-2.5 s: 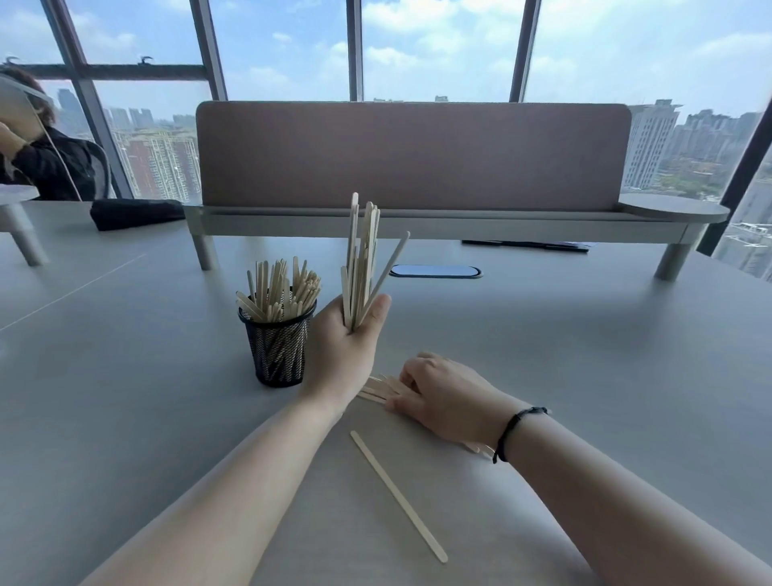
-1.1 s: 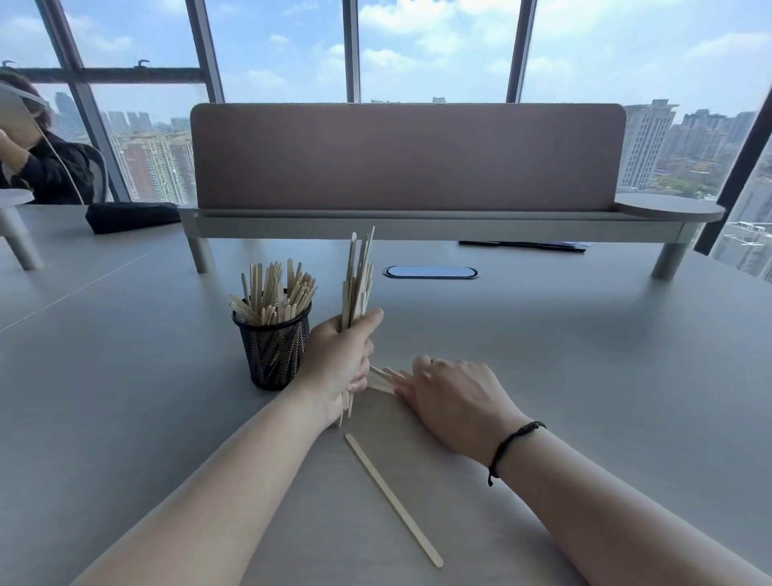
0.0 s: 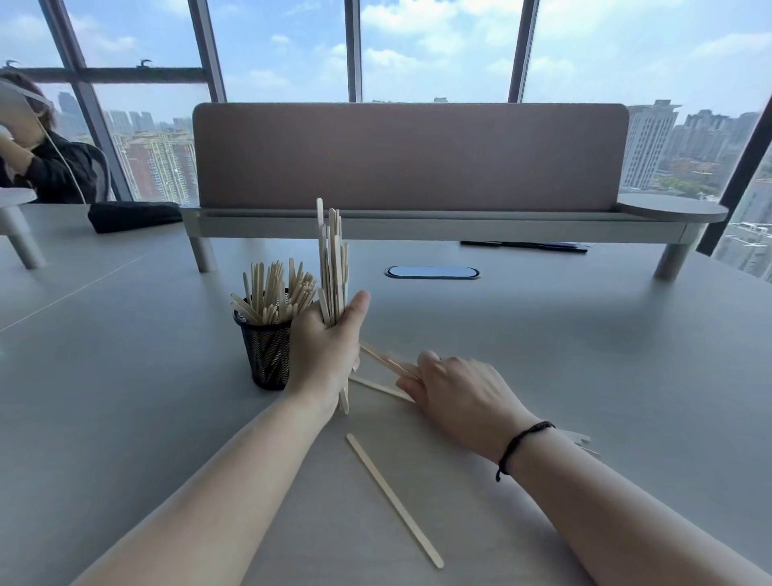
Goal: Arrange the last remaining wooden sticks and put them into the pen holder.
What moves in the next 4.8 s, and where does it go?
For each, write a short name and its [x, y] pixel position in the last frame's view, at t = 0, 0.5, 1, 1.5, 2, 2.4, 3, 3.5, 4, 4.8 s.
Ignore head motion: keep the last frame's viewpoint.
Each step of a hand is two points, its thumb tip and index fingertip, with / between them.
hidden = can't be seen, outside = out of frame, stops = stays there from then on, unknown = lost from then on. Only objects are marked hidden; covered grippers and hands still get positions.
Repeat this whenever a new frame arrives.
large bundle of wooden sticks: [335, 302] [335, 304] [347, 322] [345, 329] [347, 330] [350, 330] [347, 322] [219, 223] hidden hidden
small bundle of wooden sticks: [401, 367] [455, 305] [455, 316] [477, 249] [411, 330] [408, 346] [408, 352] [396, 392] [390, 388] [318, 283]
left hand: [364, 294]/[351, 327] [361, 285]/[345, 333] [375, 302]/[353, 336] [384, 302]/[350, 349] [380, 301]/[368, 349] [374, 307]/[371, 331] [380, 290]/[353, 348] [206, 145]/[209, 204] [265, 211]/[258, 206] [235, 249]/[257, 245]
right hand: [398, 373]/[431, 381] [440, 313]/[480, 336] [428, 331]/[468, 346] [452, 207]/[473, 252] [384, 290]/[380, 309] [372, 303]/[398, 329] [373, 289]/[417, 352] [378, 289]/[417, 347] [383, 289]/[414, 343] [354, 158]/[363, 223]

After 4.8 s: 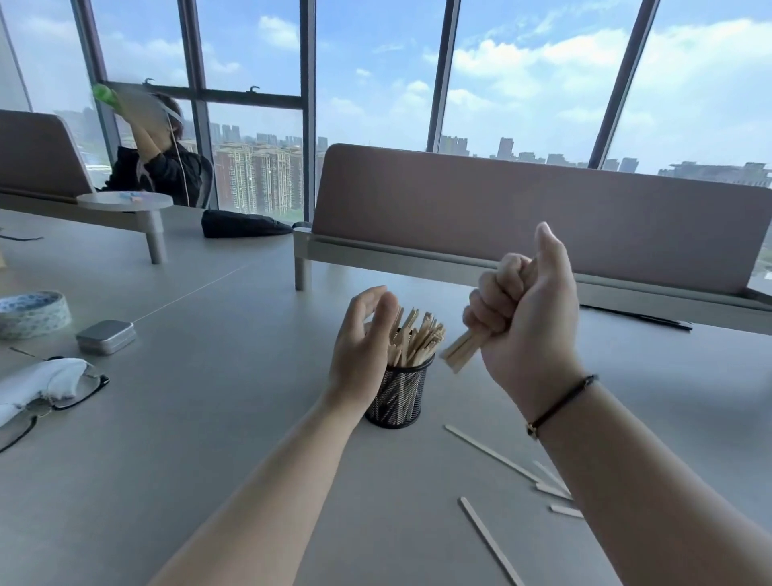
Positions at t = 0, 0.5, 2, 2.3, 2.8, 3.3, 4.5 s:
bunch of a few wooden sticks: [552, 488] [552, 488] [558, 481] [556, 478] [555, 457] [540, 471] [533, 452]
left hand: [392, 297]/[392, 288] [385, 304]/[395, 296] [537, 482]/[539, 458] [530, 483]/[517, 431] [509, 465]/[508, 467] [550, 479]/[540, 430] [533, 451]/[527, 443]
right hand: [531, 232]/[530, 295] [424, 241]/[411, 244] [584, 496]/[576, 483] [601, 501]/[588, 444] [594, 473]/[586, 459] [547, 442]/[553, 469] [533, 438]/[531, 453]

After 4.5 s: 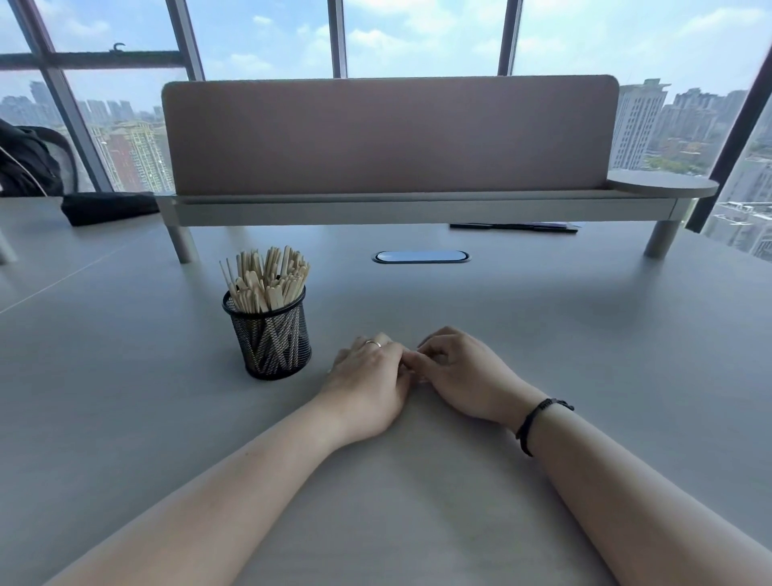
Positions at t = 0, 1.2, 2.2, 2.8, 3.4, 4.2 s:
bunch of a few wooden sticks: [408, 366] [414, 370] [409, 353] [366, 326] [335, 281] [258, 257]
left hand: [410, 365]/[409, 360] [409, 368]/[408, 372] [417, 358]/[402, 355] [399, 314]/[412, 366] [372, 266]/[354, 344] [252, 188]/[251, 227]
right hand: [405, 353]/[410, 368] [413, 373]/[419, 379] [416, 353]/[429, 364] [366, 337]/[374, 294] [391, 333]/[376, 309] [371, 361]/[371, 364]

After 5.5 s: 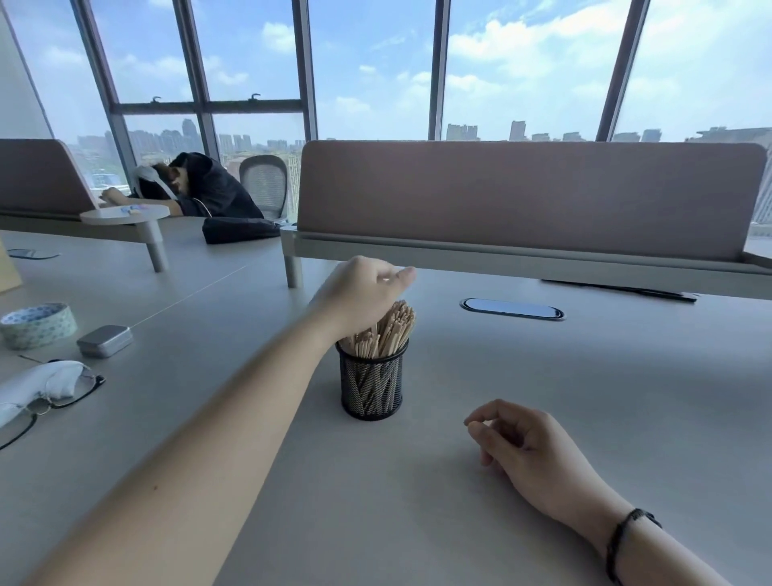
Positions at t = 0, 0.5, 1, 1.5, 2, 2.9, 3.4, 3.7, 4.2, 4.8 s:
black mesh pen holder: [372, 379] [372, 379] [414, 394] [433, 400] [445, 411] [444, 412] [438, 402] [452, 374] [427, 365] [411, 300]
left hand: [412, 271]/[401, 302] [399, 291]/[377, 326] [394, 333]/[419, 339] [394, 317]/[428, 325] [398, 309]/[444, 330] [446, 325]/[452, 283] [396, 317]/[445, 331] [381, 333]/[405, 345] [459, 384]/[426, 359] [427, 315]/[401, 296]
right hand: [471, 426]/[468, 434] [471, 428]/[472, 439] [467, 430]/[468, 424] [459, 433]/[463, 390] [462, 434]/[467, 383] [458, 433]/[472, 378] [429, 424]/[473, 376] [459, 408]/[477, 365] [461, 407]/[430, 369] [423, 383]/[433, 336]

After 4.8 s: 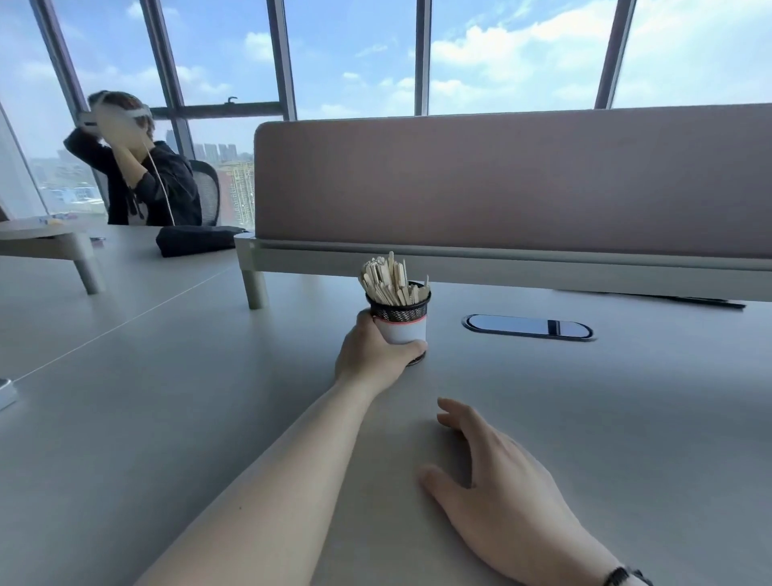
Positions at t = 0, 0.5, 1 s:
right hand: [422, 463]/[434, 385] [432, 433]/[433, 390] [444, 429]/[435, 399]

